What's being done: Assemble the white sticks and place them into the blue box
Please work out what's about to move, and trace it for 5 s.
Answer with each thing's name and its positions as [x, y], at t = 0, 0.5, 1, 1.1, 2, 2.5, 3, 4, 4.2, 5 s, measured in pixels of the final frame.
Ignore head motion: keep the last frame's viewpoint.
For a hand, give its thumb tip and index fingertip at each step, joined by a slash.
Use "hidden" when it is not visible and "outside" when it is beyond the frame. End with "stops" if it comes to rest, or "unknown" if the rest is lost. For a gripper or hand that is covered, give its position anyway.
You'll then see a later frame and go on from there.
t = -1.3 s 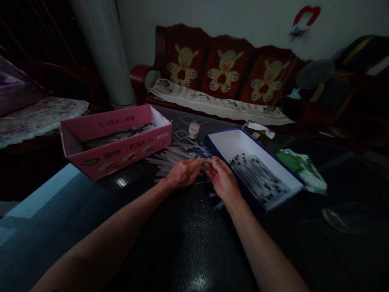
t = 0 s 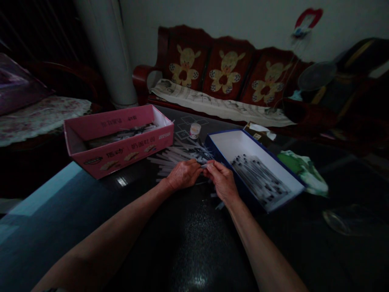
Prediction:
translucent white pen barrel: [202, 166] [204, 160] [205, 160] [210, 161] hidden hidden hidden hidden hidden hidden
small clear pen cap: [207, 165] [215, 160] hidden hidden hidden hidden hidden hidden hidden hidden
left hand: [201, 169]/[198, 174] [197, 162]/[199, 157] [199, 165]/[205, 155] [199, 165]/[204, 151] [193, 161]/[201, 151] [191, 157]/[197, 150] [182, 149]/[186, 142] [178, 146]/[180, 139] [181, 146]/[182, 142] [187, 142]/[190, 143]
right hand: [207, 164]/[207, 163] [219, 160]/[219, 157] [210, 166]/[206, 161] [216, 164]/[212, 160] [251, 178]/[253, 183] [220, 181]/[216, 184] [206, 179]/[202, 181] [205, 174]/[201, 173] [216, 164]/[212, 162] [195, 185]/[193, 185]

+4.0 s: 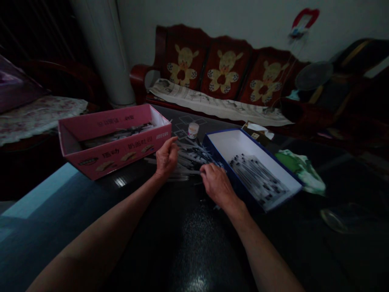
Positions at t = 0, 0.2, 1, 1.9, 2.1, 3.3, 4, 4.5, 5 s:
translucent white pen barrel: hidden hidden hidden [194, 150] [198, 155] [200, 160] [199, 159] [201, 164] [201, 166]
thin pen refill: hidden [217, 167] hidden [222, 152] [216, 155] hidden hidden hidden hidden
left hand: [176, 146]/[178, 139] [178, 146]/[180, 142] [185, 142]/[188, 143] [193, 151]/[196, 151] [198, 158]/[200, 158] [199, 163]/[205, 156] [199, 165]/[204, 157] [200, 169]/[206, 166] [201, 170]/[205, 168]
right hand: [203, 174]/[200, 173] [214, 163]/[210, 162] [193, 185]/[191, 186] [229, 154]/[224, 152] [230, 152]/[226, 151] [209, 169]/[205, 169] [208, 178]/[206, 180] [207, 167]/[205, 162] [207, 168]/[202, 165]

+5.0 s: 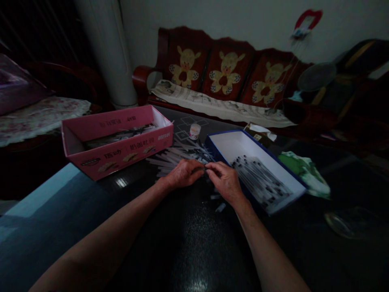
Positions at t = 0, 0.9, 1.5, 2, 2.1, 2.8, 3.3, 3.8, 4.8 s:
translucent white pen barrel: [203, 168] [205, 170] hidden hidden hidden hidden [191, 160] stops
left hand: [203, 172]/[206, 169] [205, 173]/[204, 176] [204, 173]/[204, 176] [204, 174]/[204, 176] [204, 174]/[204, 176] [205, 174]/[204, 177] [196, 156]/[196, 161] [192, 155]/[196, 147] [196, 157]/[199, 156]
right hand: [209, 170]/[204, 167] [208, 168]/[209, 177] [208, 168]/[209, 177] [208, 167]/[210, 178] [210, 166]/[211, 179] [207, 168]/[211, 181] [219, 158]/[213, 167] [211, 182]/[207, 184] [217, 197]/[212, 198]

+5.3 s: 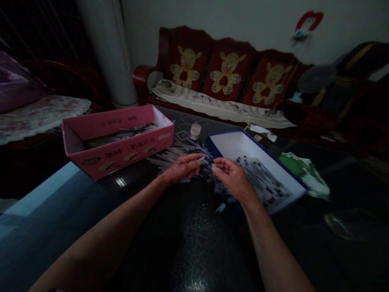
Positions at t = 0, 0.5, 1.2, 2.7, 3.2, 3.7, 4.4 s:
translucent white pen barrel: [196, 161] [201, 166] [203, 167] [211, 163] [240, 159] hidden hidden
small clear pen cap: [214, 165] [212, 163] [207, 165] [220, 161] [232, 151] hidden hidden
left hand: [202, 162]/[207, 157] [206, 170]/[212, 165] [207, 169]/[202, 180] [202, 169]/[205, 166] [196, 155]/[203, 157] [197, 156]/[199, 156] [186, 146]/[185, 149]
right hand: [212, 170]/[213, 164] [215, 161]/[216, 158] [210, 164]/[211, 162] [215, 164]/[216, 156] [247, 165]/[244, 161] [250, 171]/[248, 170] [182, 188]/[179, 185]

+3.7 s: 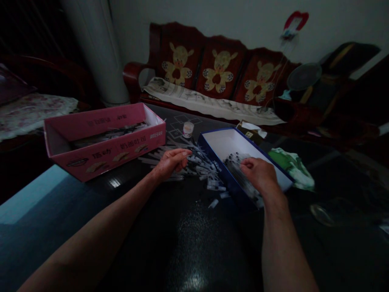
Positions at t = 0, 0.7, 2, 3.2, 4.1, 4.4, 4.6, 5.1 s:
thin pen refill: hidden hidden hidden [211, 152] [203, 154] [203, 156] [197, 152] hidden
left hand: [188, 153]/[191, 154] [177, 144]/[177, 147] [185, 149]/[188, 148] [189, 156]/[190, 152] [190, 158]/[191, 154] [189, 157]/[189, 155] [187, 155]/[187, 155] [188, 156]/[192, 150]
right hand: [241, 166]/[239, 166] [175, 186]/[172, 184] [209, 197]/[204, 201] [208, 150]/[206, 148] [195, 156]/[195, 155] [192, 157]/[192, 154] [208, 149]/[207, 148] [197, 154]/[196, 155]

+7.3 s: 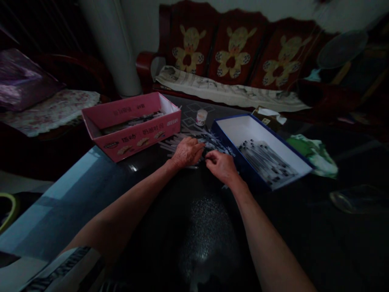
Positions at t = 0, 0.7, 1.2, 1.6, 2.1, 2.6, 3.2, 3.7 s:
left hand: [203, 148]/[205, 145] [204, 153]/[206, 149] [205, 155]/[206, 152] [205, 155]/[208, 151] [207, 156]/[210, 154] stops
right hand: [207, 159]/[204, 158] [211, 155]/[211, 150] [210, 155]/[207, 152] [209, 155]/[209, 150] [212, 153]/[211, 160] stops

